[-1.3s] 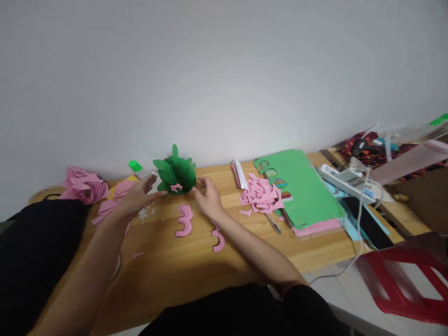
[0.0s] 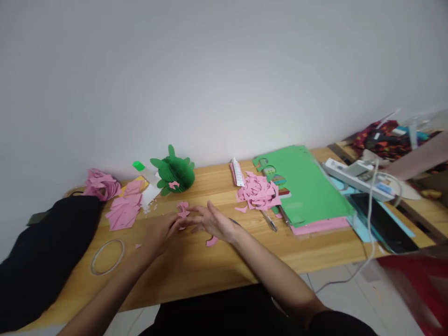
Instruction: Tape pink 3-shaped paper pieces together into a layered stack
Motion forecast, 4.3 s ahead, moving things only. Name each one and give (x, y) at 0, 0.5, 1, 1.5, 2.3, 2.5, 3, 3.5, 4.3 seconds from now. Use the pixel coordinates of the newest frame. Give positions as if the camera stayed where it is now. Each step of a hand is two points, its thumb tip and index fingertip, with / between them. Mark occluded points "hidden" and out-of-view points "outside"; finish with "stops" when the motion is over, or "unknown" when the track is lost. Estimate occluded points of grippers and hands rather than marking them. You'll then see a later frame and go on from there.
roll of white double-sided tape: (108, 257) (108, 257) (108, 257) (108, 257) (116, 249) (118, 252) (163, 233) (151, 244) (171, 178)
left hand: (184, 219)/(183, 229) (182, 265)/(176, 276) (187, 263)/(187, 269) (179, 258)/(170, 247) (123, 256)/(110, 266) (121, 265)/(116, 273) (174, 244)/(178, 249) (157, 236)/(166, 238) (179, 181)/(189, 180)
right hand: (203, 198)/(178, 214) (231, 274)/(186, 287) (231, 278)/(178, 277) (212, 264)/(173, 251) (235, 273)/(242, 281) (231, 273)/(235, 278) (191, 248)/(180, 223) (183, 215)/(173, 207) (195, 172)/(182, 155)

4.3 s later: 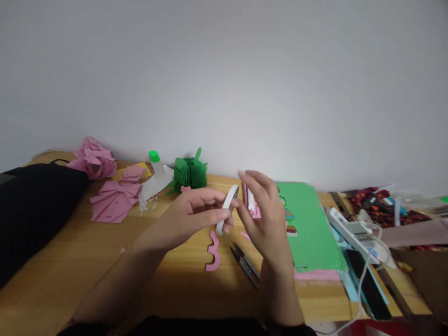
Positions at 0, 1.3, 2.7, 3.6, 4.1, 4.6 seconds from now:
roll of white double-sided tape: (227, 209) (236, 197) stops
left hand: (233, 213)/(239, 212) (228, 217)/(248, 210) (219, 209)/(242, 199) (220, 207)/(244, 200) (217, 211)/(245, 203) (218, 203)/(242, 201)
right hand: (238, 198)/(234, 177) (246, 188)/(242, 197) (250, 189)/(245, 197) stops

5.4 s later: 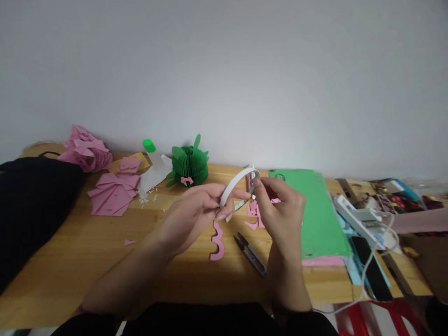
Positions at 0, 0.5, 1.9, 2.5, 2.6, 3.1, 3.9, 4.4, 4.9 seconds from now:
roll of white double-sided tape: (239, 188) (240, 188) (244, 201) (232, 248) (231, 251) (234, 247) stops
black and blue thread snips: (250, 254) (250, 254) (250, 254) (246, 252) (245, 252) (270, 249) (263, 242) stops
left hand: (220, 205)/(249, 200) (222, 203)/(251, 194) (239, 221)/(248, 214) (238, 260)/(231, 226) (237, 258)/(231, 231) (239, 250)/(235, 231) (242, 245)/(240, 226) (241, 246)/(238, 228) (243, 247)/(241, 230)
right hand: (255, 181)/(250, 187) (257, 181)/(252, 188) (252, 195)/(249, 213) (259, 268)/(250, 252) (258, 269)/(250, 254) (264, 252)/(262, 252) (259, 241)/(257, 241) (259, 240)/(258, 245) (260, 239)/(260, 248)

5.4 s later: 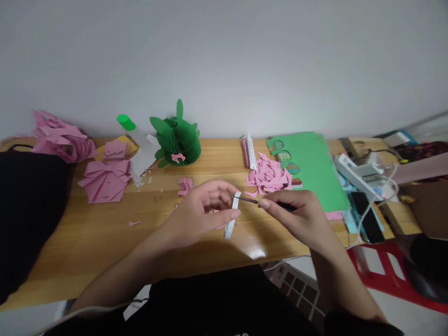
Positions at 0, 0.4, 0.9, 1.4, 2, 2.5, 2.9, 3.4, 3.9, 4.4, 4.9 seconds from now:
roll of white double-sided tape: (232, 215) (229, 217) (218, 226) (110, 221) (87, 232) stops
black and blue thread snips: (260, 203) (257, 204) (248, 215) (222, 230) (211, 244) (237, 233) (246, 220) (240, 206) stops
small white piece of tape: hidden hidden (229, 201) (207, 209) (196, 225) (215, 223) (221, 204) (229, 184) (230, 186) stops
left hand: (241, 213)/(237, 198) (239, 215)/(235, 199) (228, 224)/(226, 205) (129, 223)/(118, 206) (171, 224)/(171, 232) (212, 221)/(209, 229) (218, 204)/(217, 211) (226, 187)/(226, 188) (227, 188)/(226, 189) stops
right hand: (257, 202)/(260, 213) (255, 203)/(258, 215) (248, 211)/(254, 223) (226, 225)/(231, 222) (216, 246)/(221, 229) (238, 239)/(243, 225) (242, 224)/(247, 220) (246, 206)/(230, 216) (246, 205)/(234, 222) (246, 205)/(235, 225) (245, 206)/(235, 227)

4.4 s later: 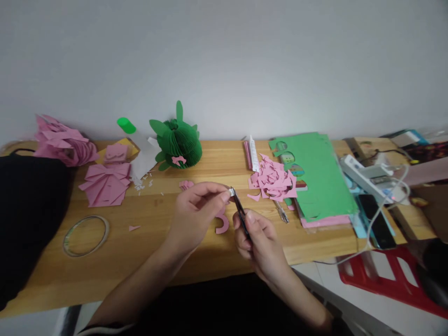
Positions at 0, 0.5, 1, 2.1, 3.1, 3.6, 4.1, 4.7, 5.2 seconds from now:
black and blue thread snips: (240, 212) (240, 213) (240, 214) (239, 221) (244, 230) (259, 227) (258, 228) (260, 231) (262, 234)
small white piece of tape: (231, 192) (231, 194) (229, 194) (229, 206) (240, 205) (245, 205) (244, 206) (246, 216) (248, 219)
thin white sliver of tape: hidden hidden hidden hidden hidden (240, 184) (241, 185) (243, 191) (243, 195)
left hand: (228, 194)/(227, 195) (228, 196)/(227, 198) (227, 196)/(225, 197) (225, 200)/(221, 204) (229, 195)/(221, 202) (241, 206)/(237, 192) (242, 207)/(237, 192) (246, 218)/(238, 196) (248, 220)/(239, 200)
right hand: (248, 211)/(237, 232) (248, 212)/(237, 233) (249, 216)/(236, 234) (240, 232)/(242, 243) (246, 239)/(246, 249) (270, 227)/(255, 245) (268, 227)/(253, 243) (256, 244)/(250, 239) (258, 248)/(253, 240)

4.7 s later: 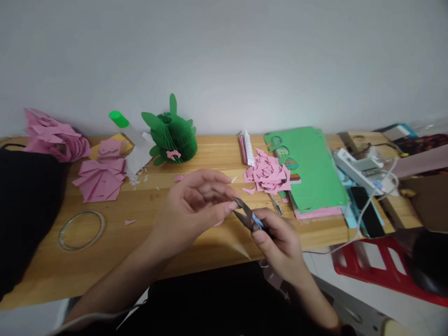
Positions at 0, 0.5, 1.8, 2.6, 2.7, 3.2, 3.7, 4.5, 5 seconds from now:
black and blue thread snips: (252, 219) (253, 221) (253, 209) (251, 208) (253, 208) (248, 209) stops
small white piece of tape: (237, 203) (238, 205) (234, 193) (237, 195) (237, 195) (239, 196) (237, 192) stops
thin white sliver of tape: (234, 179) (233, 183) (228, 171) (231, 173) (231, 173) (232, 174) (230, 175) stops
left hand: (237, 205)/(229, 185) (238, 206)/(230, 187) (231, 192)/(224, 178) (234, 194)/(228, 179) stops
right hand: (248, 231)/(243, 228) (249, 234)/(245, 228) (258, 219)/(246, 225) (247, 220)/(244, 217) (247, 220)/(245, 217) (250, 220)/(240, 225) (251, 214)/(242, 226) (253, 213)/(245, 229) (254, 214)/(248, 231)

